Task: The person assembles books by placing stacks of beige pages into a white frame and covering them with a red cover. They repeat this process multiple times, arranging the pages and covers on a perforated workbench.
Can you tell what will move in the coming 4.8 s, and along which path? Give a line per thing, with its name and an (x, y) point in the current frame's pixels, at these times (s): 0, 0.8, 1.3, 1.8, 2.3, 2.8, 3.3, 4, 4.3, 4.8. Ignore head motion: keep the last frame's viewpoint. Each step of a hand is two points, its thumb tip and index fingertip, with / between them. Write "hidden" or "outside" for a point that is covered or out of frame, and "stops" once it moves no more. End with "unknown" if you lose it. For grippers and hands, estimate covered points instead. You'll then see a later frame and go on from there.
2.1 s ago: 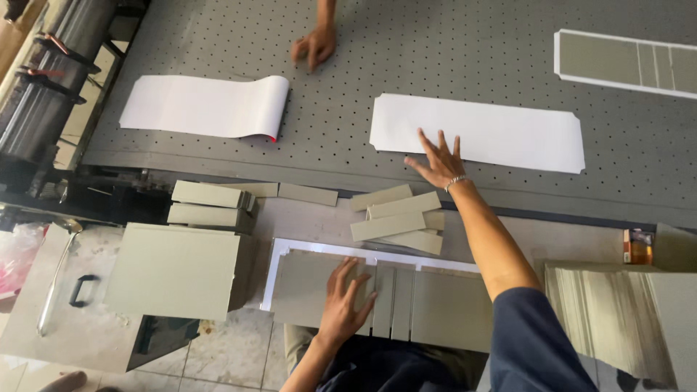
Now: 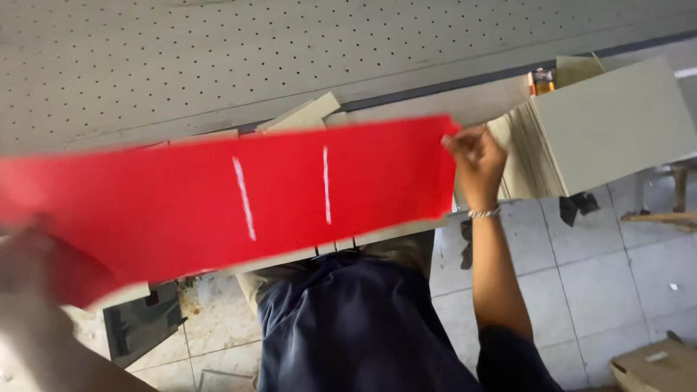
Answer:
red cover sheet with white back: (251, 201) (322, 219) (322, 217) (328, 221) (329, 222) (318, 219) stops
left hand: (73, 243)/(74, 251) (188, 262)/(192, 223) (198, 258)/(200, 225) (215, 247)/(212, 217) (212, 246)/(211, 214) (229, 229)/(213, 211) (256, 210)/(234, 202) (240, 216)/(207, 200) (248, 217)/(223, 195) (324, 247)/(338, 239)
right hand: (445, 139)/(459, 134) (436, 176)/(436, 167) (435, 175)/(434, 167) (439, 177)/(440, 169) (442, 175)/(441, 167) (385, 187)/(401, 160) (396, 181)/(416, 151) (268, 240)/(271, 206) (376, 184)/(392, 157) (354, 237)/(331, 224)

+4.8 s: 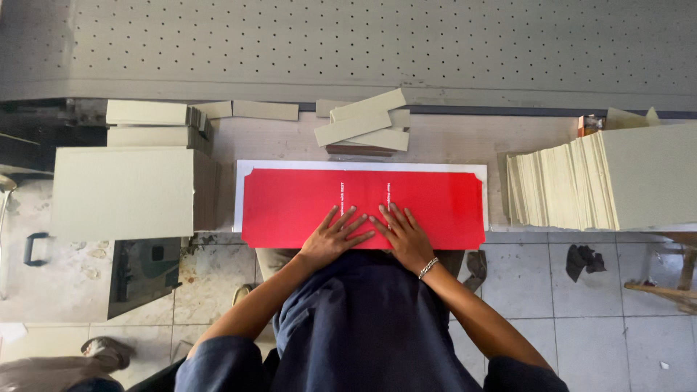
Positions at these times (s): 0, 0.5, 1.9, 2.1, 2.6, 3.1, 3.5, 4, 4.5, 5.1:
red cover sheet with white back: (364, 208) (355, 164) outside stops
large beige cardboard panel: hidden hidden hidden hidden hidden hidden (683, 202) (474, 193) (430, 209) (431, 211)
large beige cardboard panel: hidden hidden hidden hidden (682, 184) (652, 175) outside (657, 175) stops
left hand: (356, 238)/(372, 233) (231, 178)/(230, 172) (309, 208)/(302, 197) (308, 209)/(302, 199) (308, 212)/(301, 201) (311, 214)/(307, 201) (309, 216)/(306, 203) (291, 211)/(292, 199) (190, 249)/(146, 197) (117, 248)/(122, 206)
right hand: (385, 236)/(368, 217) (487, 181)/(492, 173) (450, 214)/(450, 220) (573, 226)/(571, 223) (657, 236)/(666, 193) (641, 217)/(613, 197) (679, 247)/(690, 215) (474, 227)/(456, 220) (420, 236)/(405, 226) (416, 247)/(405, 226)

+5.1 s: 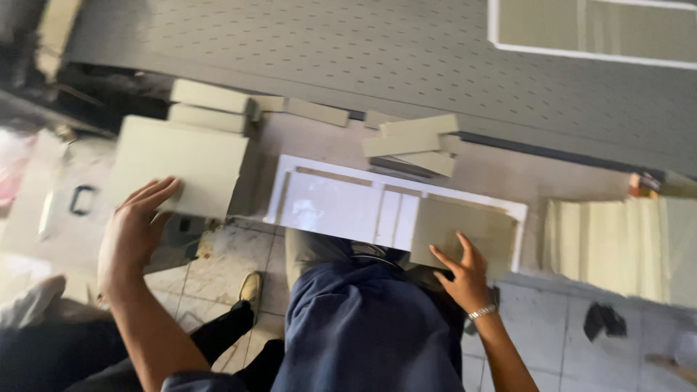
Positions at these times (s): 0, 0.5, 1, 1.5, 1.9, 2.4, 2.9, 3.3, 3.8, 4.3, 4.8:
large beige cardboard panel: (178, 167) (301, 197) (322, 211) (328, 207) stops
narrow beige cardboard strip: (401, 145) (401, 145) (401, 145) (401, 145) (401, 145) (396, 138) (363, 120) (375, 221) (386, 215) stops
narrow beige cardboard strip: (420, 126) (420, 126) (420, 126) (420, 126) (420, 126) (419, 126) (420, 126) (444, 209) (403, 221) stops
left hand: (164, 218)/(177, 180) (306, 231)/(328, 218) (327, 245)/(342, 231) (345, 241)/(344, 230) (369, 203)/(375, 178) (362, 153)/(371, 138) (347, 163)/(349, 137) (369, 253)/(376, 228) (391, 246)/(392, 220) (390, 244)/(391, 220) (380, 226)/(391, 204)
right hand: (439, 272)/(433, 249) (429, 273)/(431, 248) (426, 269)/(430, 245) (435, 246)/(435, 242) (451, 214)/(469, 196) (433, 175)/(434, 144) (438, 171)/(443, 145) (426, 235)/(448, 212) (395, 243)/(407, 225) (399, 234)/(405, 222) (407, 226)/(410, 196)

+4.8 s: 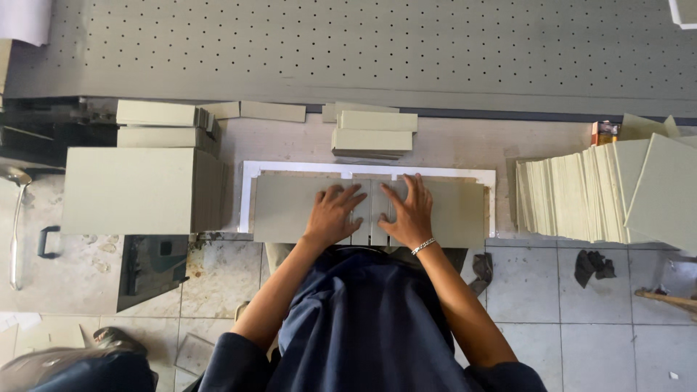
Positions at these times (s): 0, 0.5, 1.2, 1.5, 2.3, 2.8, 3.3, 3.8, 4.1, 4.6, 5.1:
red cover sheet with white back: (24, 20) (24, 20) (24, 20) (24, 20) (24, 20) (24, 20) (24, 20) (24, 20) (24, 20) (24, 20) outside
left hand: (358, 221)/(365, 197) (362, 210)/(364, 193) (312, 206)/(299, 187) (310, 208)/(298, 188) (332, 203)/(319, 179) (334, 205)/(324, 180) (331, 204)/(321, 179) (331, 207)/(320, 179) (329, 204)/(318, 177) (321, 200)/(311, 178) (320, 202)/(311, 181)
right hand: (385, 217)/(382, 186) (379, 206)/(385, 182) (425, 206)/(472, 179) (426, 209)/(457, 181) (404, 200)/(415, 179) (404, 201)/(416, 179) (410, 197)/(420, 178) (435, 132)/(445, 120) (341, 71)/(350, 54) (285, 90)/(291, 63) (313, 15)/(314, 7)

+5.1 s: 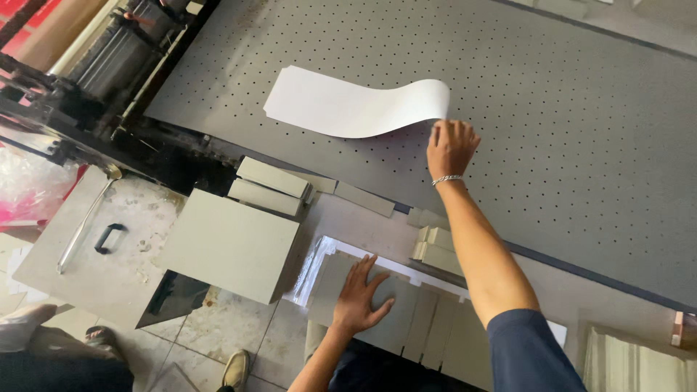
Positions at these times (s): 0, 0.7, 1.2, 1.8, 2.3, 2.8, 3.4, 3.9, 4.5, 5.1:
red cover sheet with white back: (357, 109) (539, 155) (568, 206) (493, 354) (490, 346) (482, 339) (458, 339) (449, 337) (447, 342) (453, 340)
left hand: (392, 300)/(388, 276) (384, 197)/(337, 177) (367, 227)/(316, 192) (326, 285)/(336, 273) (329, 279)/(341, 265) (325, 274)/(338, 260) (325, 273)/(333, 255) (326, 274)/(336, 254) (325, 273)/(336, 253) (332, 272)/(338, 253)

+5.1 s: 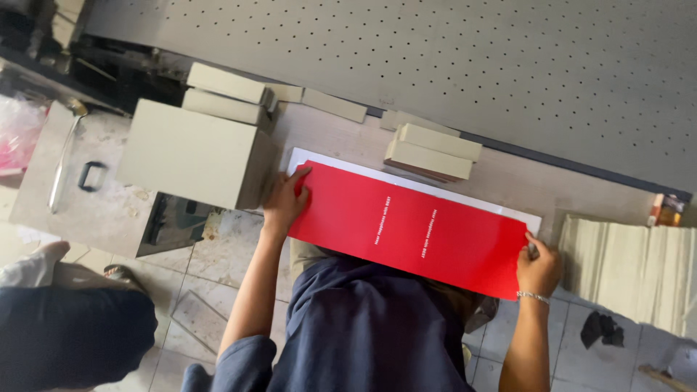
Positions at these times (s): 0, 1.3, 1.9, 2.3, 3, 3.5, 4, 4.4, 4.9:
red cover sheet with white back: (407, 228) (398, 227) (400, 223) (400, 221) (412, 196) (437, 141) (485, 51) stops
large beige cardboard panel: hidden hidden hidden hidden hidden (530, 164) (550, 66) stops
large beige cardboard panel: hidden hidden hidden hidden hidden (344, 120) (423, 35) stops
narrow beige cardboard strip: hidden hidden hidden hidden hidden (417, 140) (456, 46) stops
narrow beige cardboard strip: hidden hidden hidden hidden hidden (440, 146) (473, 50) stops
left hand: (304, 189)/(309, 170) (372, 200)/(361, 172) (346, 185)/(336, 160) (382, 264)/(407, 244) (319, 182)/(325, 178) (314, 90)/(302, 78) (370, 48)/(355, 26) (345, 190)/(347, 177) (352, 210)/(351, 191)
right hand: (527, 248)/(529, 234) (487, 222)/(514, 205) (468, 222)/(492, 205) (408, 271)/(408, 236) (517, 242)/(515, 232) (584, 159)/(603, 161) (558, 102)/(560, 108) (495, 226)/(493, 232) (662, 305)/(669, 306)

